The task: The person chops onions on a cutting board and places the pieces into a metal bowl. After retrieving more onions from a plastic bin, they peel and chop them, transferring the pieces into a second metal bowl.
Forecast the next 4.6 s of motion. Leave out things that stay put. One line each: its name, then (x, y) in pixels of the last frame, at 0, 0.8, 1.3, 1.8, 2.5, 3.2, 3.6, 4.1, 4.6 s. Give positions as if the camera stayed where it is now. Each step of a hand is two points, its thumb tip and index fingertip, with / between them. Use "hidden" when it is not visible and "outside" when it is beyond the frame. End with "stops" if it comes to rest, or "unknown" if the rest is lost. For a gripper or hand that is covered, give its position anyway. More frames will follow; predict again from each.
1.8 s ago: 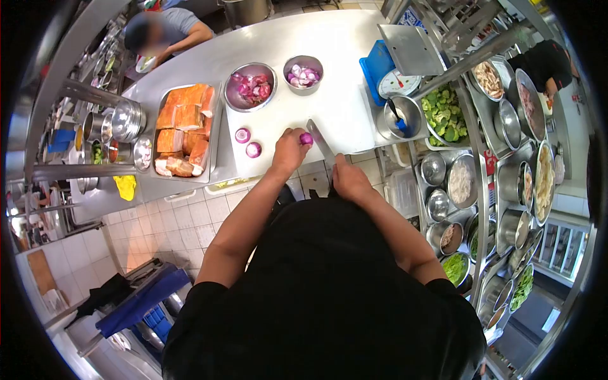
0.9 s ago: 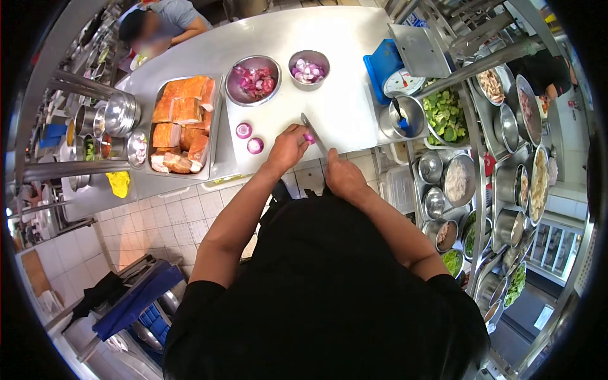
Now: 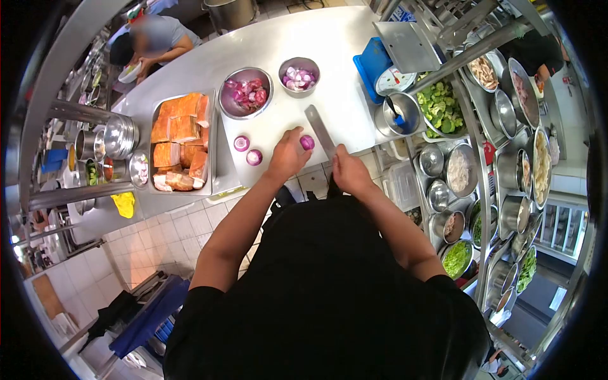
steel cleaver: (321, 133) (345, 104) (356, 152) (337, 143) (326, 148) (310, 131) (321, 131) (320, 150) (316, 149)
small peeled red onion: (307, 142) (299, 77) hidden hidden hidden hidden hidden hidden hidden
small peeled red onion: (255, 158) (255, 158) (254, 157) (312, 139) (313, 141) (312, 141) (309, 138) (297, 141) (298, 141)
left hand: (310, 147)/(302, 131) (308, 82)/(298, 64) (261, 162)/(249, 150) (316, 145)/(305, 129) (314, 146)/(310, 135) (313, 146)/(310, 133) (311, 142)/(308, 131) (299, 146)/(294, 134) (299, 145)/(296, 135)
right hand: (335, 158)/(339, 153) (351, 127)/(354, 130) (364, 169)/(366, 168) (351, 166)/(355, 160) (346, 170)/(348, 166) (330, 154)/(330, 147) (335, 152)/(340, 148) (341, 170)/(343, 164) (341, 169)/(340, 164)

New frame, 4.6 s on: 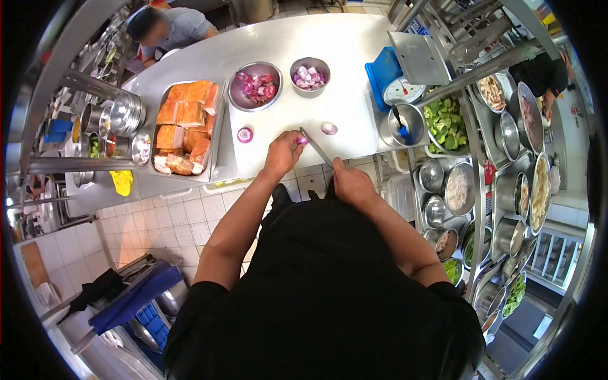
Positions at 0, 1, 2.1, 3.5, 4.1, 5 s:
steel cleaver: (317, 149) (330, 148) (320, 146) (307, 135) (326, 148) (387, 156)
left hand: (302, 143)/(300, 134) (300, 145)/(301, 128) (304, 144)/(303, 132) (304, 144)/(302, 131) (312, 142)/(307, 127) (331, 116)/(332, 107)
right hand: (340, 171)/(340, 166) (343, 174)/(349, 170) (334, 168)/(337, 166) (321, 157)/(324, 153) (336, 164)/(341, 163) (384, 173)/(383, 175)

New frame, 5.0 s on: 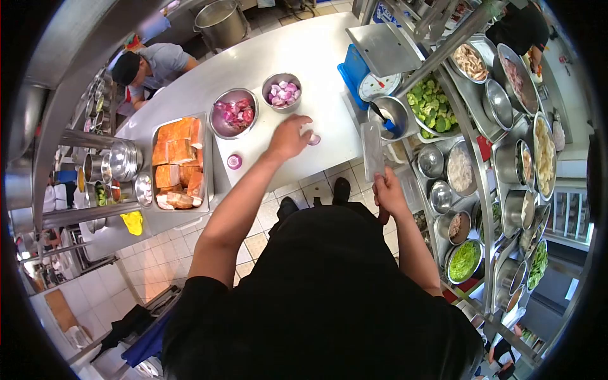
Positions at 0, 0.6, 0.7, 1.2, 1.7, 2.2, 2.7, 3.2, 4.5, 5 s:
steel cleaver: (373, 155) (329, 164) (321, 164) (300, 166) (298, 164) (297, 163) (305, 154) (308, 160) (295, 156) (292, 155)
red onion half: (313, 139) (280, 150) (282, 155) (282, 158) (282, 158) (282, 158) (284, 157) (289, 155) stops
left hand: (309, 128)/(309, 118) (280, 151)/(279, 141) (282, 157)/(279, 146) (284, 161)/(280, 153) (283, 160)/(280, 153) (284, 160)/(280, 152) (282, 163)/(278, 150) (292, 161)/(289, 151) stops
right hand: (373, 172)/(374, 174) (342, 181)/(348, 180) (337, 182)/(342, 180) (322, 182)/(326, 177) (324, 180)/(325, 177) (323, 180)/(322, 175) (322, 176)/(326, 171) (324, 179)/(328, 175) (317, 175)/(320, 170) (317, 173)/(317, 168)

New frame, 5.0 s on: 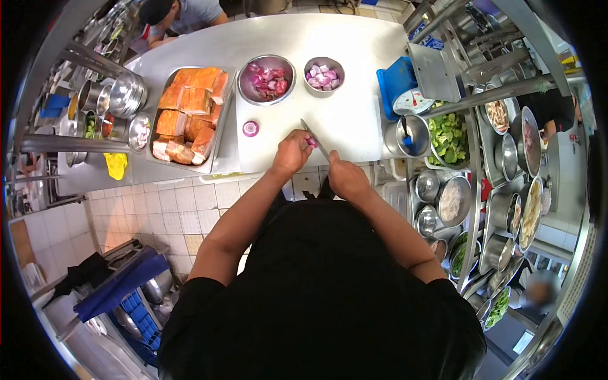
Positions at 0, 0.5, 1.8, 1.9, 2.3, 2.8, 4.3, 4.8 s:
steel cleaver: (316, 141) (308, 131) (381, 137) (380, 150) (339, 153) (345, 153) (312, 132) (329, 145)
small peeled red onion: (250, 128) (250, 128) (250, 128) (250, 128) (252, 128) (312, 139) (309, 138) (307, 137)
left hand: (311, 144)/(307, 134) (311, 144)/(307, 135) (267, 110)/(260, 100) (252, 131)/(245, 124) (262, 131)/(251, 115) (312, 147)/(311, 126) (308, 145)/(310, 132) (306, 140)/(301, 131)
right hand: (336, 166)/(336, 160) (326, 159)/(328, 153) (379, 155)/(380, 159) (378, 167)/(378, 169) (351, 174)/(352, 172) (355, 176)/(359, 173) (328, 156)/(330, 151) (343, 168)/(347, 165)

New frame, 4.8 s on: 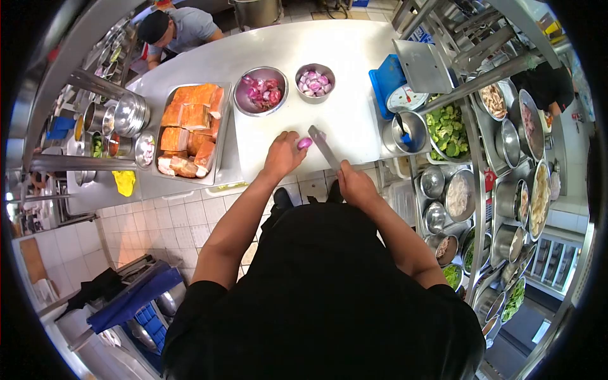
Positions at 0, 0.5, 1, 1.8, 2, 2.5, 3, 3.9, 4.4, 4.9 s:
steel cleaver: (325, 149) (319, 153) (316, 151) (329, 159) (326, 158) (319, 147) (313, 146) (318, 140) (328, 142) (376, 141)
small peeled red onion: (304, 143) (303, 144) (302, 143) (306, 144) (306, 144) (305, 143) (305, 145) (306, 143) (305, 126) hidden
left hand: (303, 146)/(298, 138) (304, 146)/(302, 138) (304, 147)/(301, 140) (302, 146)/(313, 135) (305, 149)/(308, 136) (307, 148)/(301, 138) (303, 148)/(304, 141) (307, 148)/(302, 132) (310, 130)/(308, 116) (321, 110)/(320, 96)
right hand: (340, 170)/(344, 167) (340, 175)/(342, 170) (338, 172)/(338, 168) (344, 180)/(348, 177) (339, 178)/(344, 175) (331, 170)/(337, 166) (329, 172)/(332, 163) (331, 166)/(336, 163) (337, 162)/(342, 161) (376, 159)/(379, 161)

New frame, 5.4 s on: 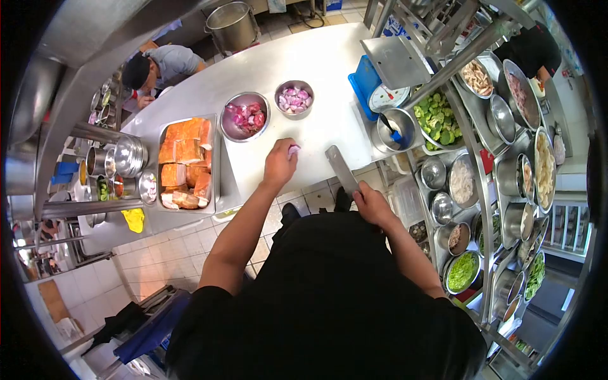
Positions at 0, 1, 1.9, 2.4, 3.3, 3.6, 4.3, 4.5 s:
steel cleaver: (342, 171) (306, 171) (300, 163) (316, 165) (304, 162) (302, 160) (294, 152) (293, 150)
red onion half: (294, 150) (291, 164) (290, 165) (295, 161) stops
left hand: (299, 153)/(297, 144) (293, 166)/(290, 159) (292, 167)/(290, 158) (294, 166)/(297, 155) stops
right hand: (355, 190)/(360, 188) (328, 190)/(330, 185) (320, 186)/(323, 180) (330, 183)/(335, 179) (322, 185)/(326, 179) (320, 184)/(324, 175) (313, 173)/(313, 168) (313, 171)/(315, 166)

